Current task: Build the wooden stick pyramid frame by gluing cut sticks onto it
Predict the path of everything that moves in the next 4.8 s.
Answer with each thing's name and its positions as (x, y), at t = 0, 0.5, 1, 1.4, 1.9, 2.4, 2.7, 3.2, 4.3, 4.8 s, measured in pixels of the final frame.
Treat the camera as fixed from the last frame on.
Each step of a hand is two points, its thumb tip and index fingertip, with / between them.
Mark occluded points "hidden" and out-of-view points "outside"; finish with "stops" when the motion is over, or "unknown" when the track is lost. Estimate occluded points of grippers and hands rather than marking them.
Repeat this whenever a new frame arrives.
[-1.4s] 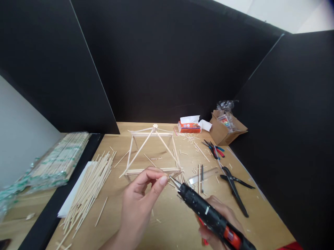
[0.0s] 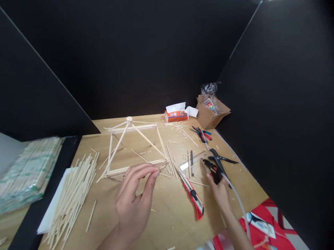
short cut wooden stick: (162, 167) (163, 165) (163, 163) (160, 163) (167, 160) (172, 156) (169, 155) (167, 157) (168, 160) (168, 160)
left hand: (154, 175)/(157, 173) (156, 165)/(156, 166) (158, 165)/(158, 167) (153, 166)/(157, 163) (166, 177)/(174, 163) (171, 192)/(176, 176) (160, 163)/(156, 159) (163, 161)/(159, 156) (160, 163)/(161, 155) (158, 162)/(165, 155)

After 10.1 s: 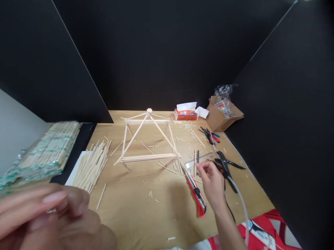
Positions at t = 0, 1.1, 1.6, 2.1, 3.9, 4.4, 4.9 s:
short cut wooden stick: (151, 194) (151, 194) (151, 194) (151, 194) (151, 194) (150, 194) (155, 180)
right hand: (198, 165)/(201, 170) (161, 201)/(157, 202) (163, 200)/(156, 199) (166, 190)/(165, 193) (154, 190)/(150, 191) (154, 190)/(150, 191) (159, 180)/(158, 183)

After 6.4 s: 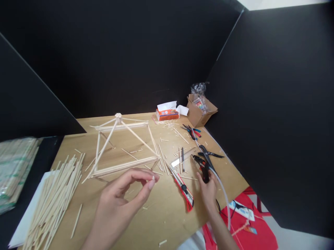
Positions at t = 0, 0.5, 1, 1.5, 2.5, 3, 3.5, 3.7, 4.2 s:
black hot glue gun: (204, 167) (208, 164) (203, 173) (195, 188) (194, 189) (192, 189) (195, 188) (196, 187) (205, 185)
short cut wooden stick: (154, 178) (154, 171) (149, 171) (148, 172) (148, 171) (148, 171) (148, 171) (149, 172) (151, 173)
left hand: (151, 182)/(151, 183) (151, 175)/(151, 174) (144, 175)/(146, 174) (144, 179)/(146, 176) (144, 178)/(147, 176) (144, 177)/(148, 175) (144, 178)/(147, 176) stops
right hand: (200, 175)/(208, 171) (200, 172)/(200, 182) unknown

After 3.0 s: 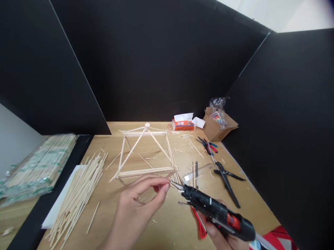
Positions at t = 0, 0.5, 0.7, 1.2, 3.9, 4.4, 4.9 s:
black hot glue gun: (214, 210) (216, 209) (217, 209) (229, 208) (221, 191) stops
short cut wooden stick: (171, 181) (170, 181) (171, 182) (172, 184) (178, 175) (184, 180) (181, 178)
left hand: (166, 186)/(170, 185) (166, 187)/(169, 186) (166, 188)/(170, 187) (168, 189)/(171, 187) (180, 181)/(181, 185) (186, 186)/(185, 186) (179, 181)/(182, 179)

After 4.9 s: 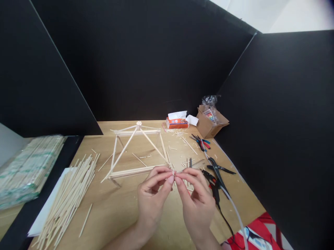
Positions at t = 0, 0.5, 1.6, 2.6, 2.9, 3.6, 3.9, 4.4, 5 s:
short cut wooden stick: (174, 174) (176, 167) (170, 166) (170, 166) (171, 166) (169, 164) stops
left hand: (172, 178)/(175, 176) (174, 175)/(178, 166) (165, 168)/(164, 162) (165, 168)/(166, 162) (165, 168)/(166, 162) (164, 168)/(165, 159) stops
right hand: (179, 180)/(176, 176) (179, 169)/(177, 170) (174, 169)/(171, 167) (175, 170)/(171, 167) (175, 171)/(171, 167) (174, 167)/(170, 164) (174, 167)/(170, 165) (176, 168)/(171, 163) (175, 169)/(174, 165)

